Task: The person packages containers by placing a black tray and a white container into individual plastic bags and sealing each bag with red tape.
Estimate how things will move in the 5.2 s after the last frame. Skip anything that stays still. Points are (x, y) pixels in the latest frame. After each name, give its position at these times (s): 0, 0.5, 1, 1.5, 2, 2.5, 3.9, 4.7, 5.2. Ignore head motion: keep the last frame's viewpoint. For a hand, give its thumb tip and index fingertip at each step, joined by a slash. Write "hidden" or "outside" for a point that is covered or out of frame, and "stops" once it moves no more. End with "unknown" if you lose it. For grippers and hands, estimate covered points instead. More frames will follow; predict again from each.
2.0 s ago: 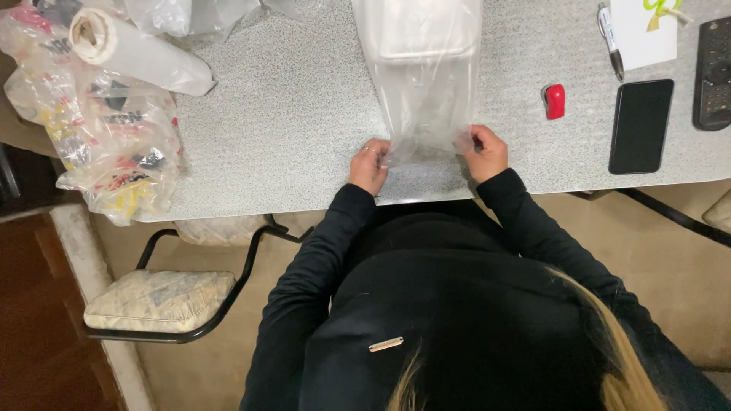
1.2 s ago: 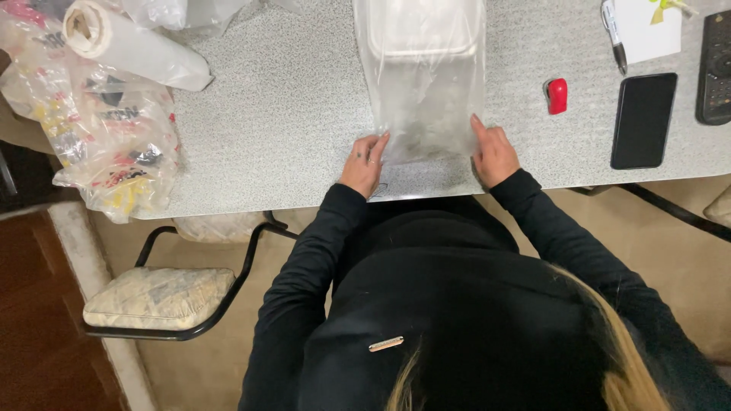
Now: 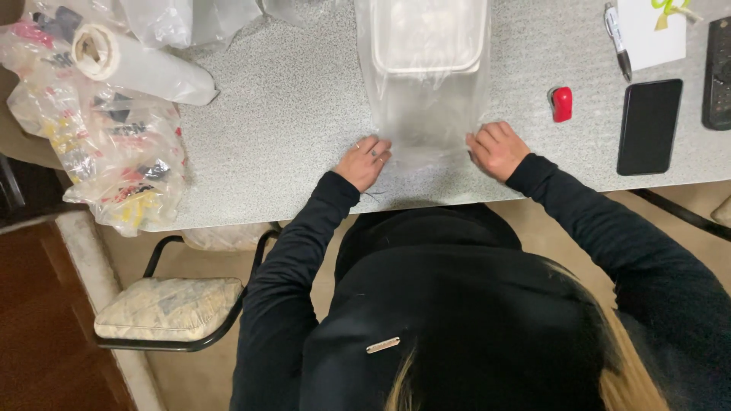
left hand: (382, 163)/(388, 152) (384, 152)/(385, 139) (389, 155)/(392, 151) (394, 155)/(386, 142) (397, 155)/(393, 139) (395, 153)/(396, 138) (387, 140)/(384, 135) (384, 148)/(385, 140) (379, 128)/(368, 129)
right hand: (475, 152)/(468, 137) (486, 148)/(476, 136) (485, 155)/(477, 137) (468, 154)/(483, 128) (483, 154)/(470, 141) (475, 146)/(472, 138) (485, 139)/(466, 134) (481, 127)/(469, 131) (477, 115)/(490, 106)

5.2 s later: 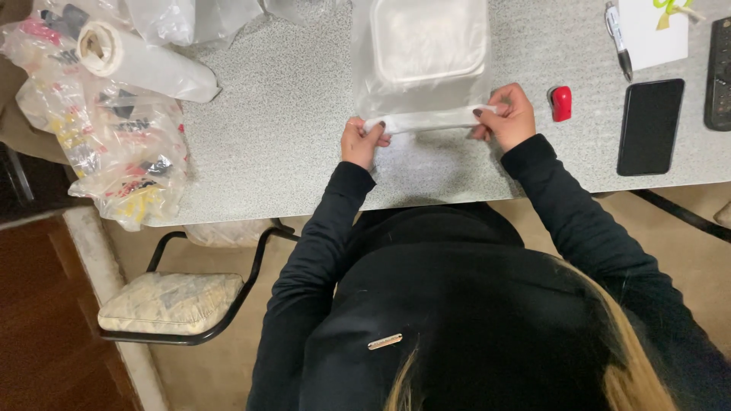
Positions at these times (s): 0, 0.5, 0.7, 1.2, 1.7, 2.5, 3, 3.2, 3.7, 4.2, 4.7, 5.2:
white foam container in clear plastic bag: (426, 54) (429, 53) (428, 53) (433, 51) (435, 54) (437, 56) (439, 54) (437, 55) (438, 53) (438, 55) (441, 54) (441, 49)
small red stapler: (561, 103) (561, 103) (561, 103) (561, 103) (561, 103) (576, 111) (482, 139) (481, 133) (478, 126) (475, 122) (476, 119) (477, 115)
left hand: (380, 124)/(370, 125) (388, 143)/(390, 118) (385, 134)/(388, 122) (386, 114)/(369, 113) (454, 125)/(460, 121) (462, 111)/(463, 111) (461, 115)/(463, 115) (462, 117)/(462, 116) (462, 114)/(462, 116) (461, 118)/(461, 118) (469, 119)/(472, 117) (476, 119)/(476, 111)
right hand: (479, 111)/(492, 101) (481, 126)/(472, 108) (481, 117)/(476, 108) (480, 101)/(485, 102) (478, 107)/(496, 96) (558, 118)/(575, 116) (475, 143)/(481, 142) (475, 135)/(481, 135) (481, 127)/(492, 118) (476, 114)/(473, 124) (479, 110)/(473, 122) (481, 108)/(475, 108)

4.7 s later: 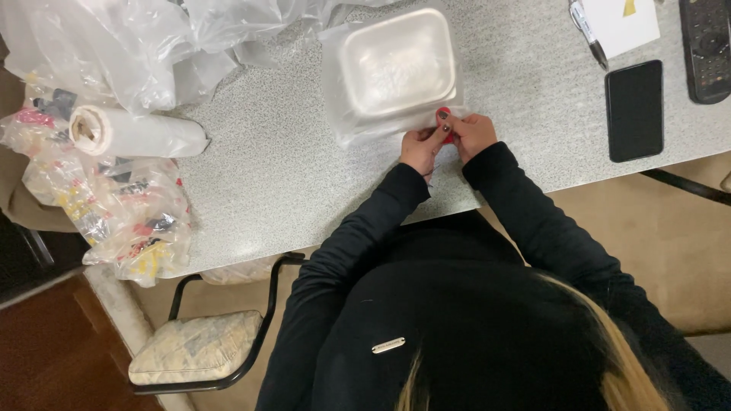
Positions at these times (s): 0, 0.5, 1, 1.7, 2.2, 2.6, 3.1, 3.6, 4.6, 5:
white foam container in clear plastic bag: (396, 71) (394, 67) (393, 73) (393, 69) (393, 68) (392, 70) (400, 70) (403, 77) (408, 85) (411, 84)
small red stapler: (445, 124) (446, 120) (443, 132) (492, 128) (502, 112) (503, 113) (503, 113) (503, 113) (508, 117) (508, 127)
left hand: (440, 124)/(444, 121) (447, 124)/(446, 116) (428, 124)/(430, 121) (422, 127)/(425, 122) (347, 155)/(317, 136) (359, 155)/(357, 133) (380, 143)/(381, 148) (385, 149)/(365, 149) (400, 158)/(401, 159) (398, 159)/(399, 157)
right hand: (447, 115)/(443, 127) (448, 113)/(443, 113) (445, 129)/(454, 114) (486, 134)/(496, 125) (489, 117)/(506, 91) (450, 132)/(456, 108) (469, 93)/(472, 89) (429, 153)/(437, 147) (507, 123)/(530, 99) (497, 132)/(514, 124)

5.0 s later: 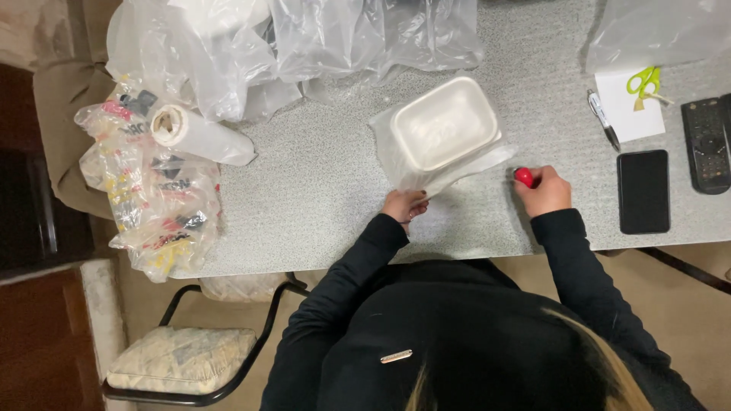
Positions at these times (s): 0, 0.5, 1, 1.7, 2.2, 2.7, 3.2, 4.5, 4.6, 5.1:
small red stapler: (525, 178) (443, 208) (440, 201) (434, 197) (432, 197) (432, 197) (431, 197) (503, 191) stops
left hand: (422, 194)/(423, 192) (418, 190)/(419, 191) (421, 190)/(419, 192) (420, 189)/(419, 189) (418, 191)/(418, 189) (419, 186)/(423, 186) (421, 183)/(423, 183) (390, 172)/(389, 169) (387, 168)/(380, 164) (417, 147)/(368, 131)
right hand: (516, 181)/(531, 176) (445, 201)/(438, 202) (437, 196)/(432, 194) (436, 193)/(431, 193) (434, 191)/(430, 193) (430, 190)/(429, 191) (428, 190)/(427, 192) (511, 170)/(527, 159) (519, 139)/(532, 130) (448, 123)/(471, 105)

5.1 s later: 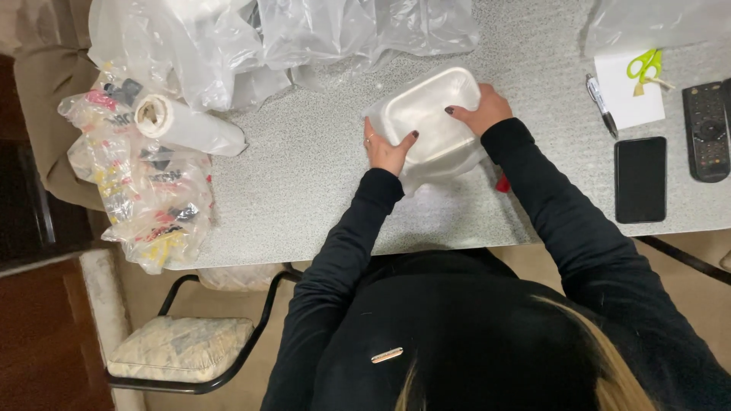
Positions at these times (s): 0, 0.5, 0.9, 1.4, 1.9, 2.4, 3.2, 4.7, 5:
white and black pen: (602, 106) (602, 106) (602, 106) (602, 100) (591, 102) (468, 112) (375, 158) (425, 118) (553, 88)
left hand: (417, 136)/(365, 119) (414, 139)/(365, 118) (413, 140)/(366, 118) (398, 143)/(362, 114) (381, 143)/(358, 114) (399, 166)/(361, 126) (380, 168)/(382, 165) (381, 163)/(379, 160) (377, 164)/(362, 147)
right hand: (449, 111)/(474, 91) (448, 113)/(475, 95) (447, 112)/(473, 93) (592, 124)/(598, 116) (595, 111)/(602, 105) (471, 112)/(463, 116) (383, 161)/(383, 155) (424, 127)/(423, 121) (542, 98)/(560, 91)

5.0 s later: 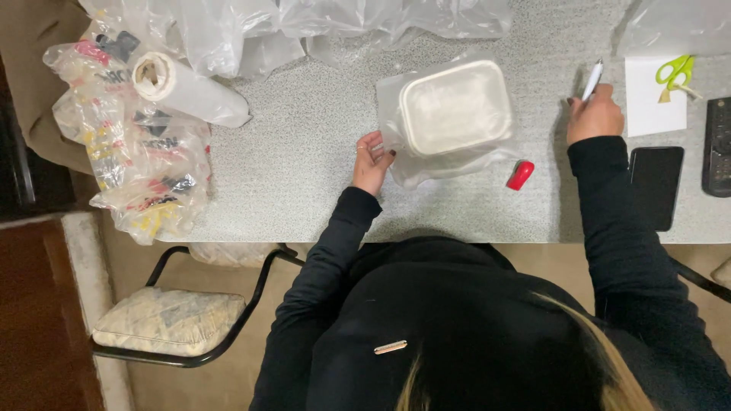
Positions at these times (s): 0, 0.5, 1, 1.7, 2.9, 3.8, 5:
white foam container in clear plastic bag: (453, 114) (457, 109) (454, 109) (455, 110) (455, 111) (453, 111) (501, 89)
white and black pen: (588, 91) (586, 102) (583, 115) (583, 115) (583, 115) (583, 115) hidden
left hand: (392, 152)/(378, 133) (407, 166)/(382, 113) (432, 167)/(394, 99) (426, 169)/(399, 102) (431, 169)/(402, 104) (434, 167)/(399, 103) (432, 157)/(423, 114)
right hand: (573, 99)/(593, 95) (549, 104)/(575, 79) (423, 167)/(420, 112) (423, 161)/(420, 114) (425, 161)/(419, 117) (425, 162)/(419, 117) (562, 96)/(562, 87)

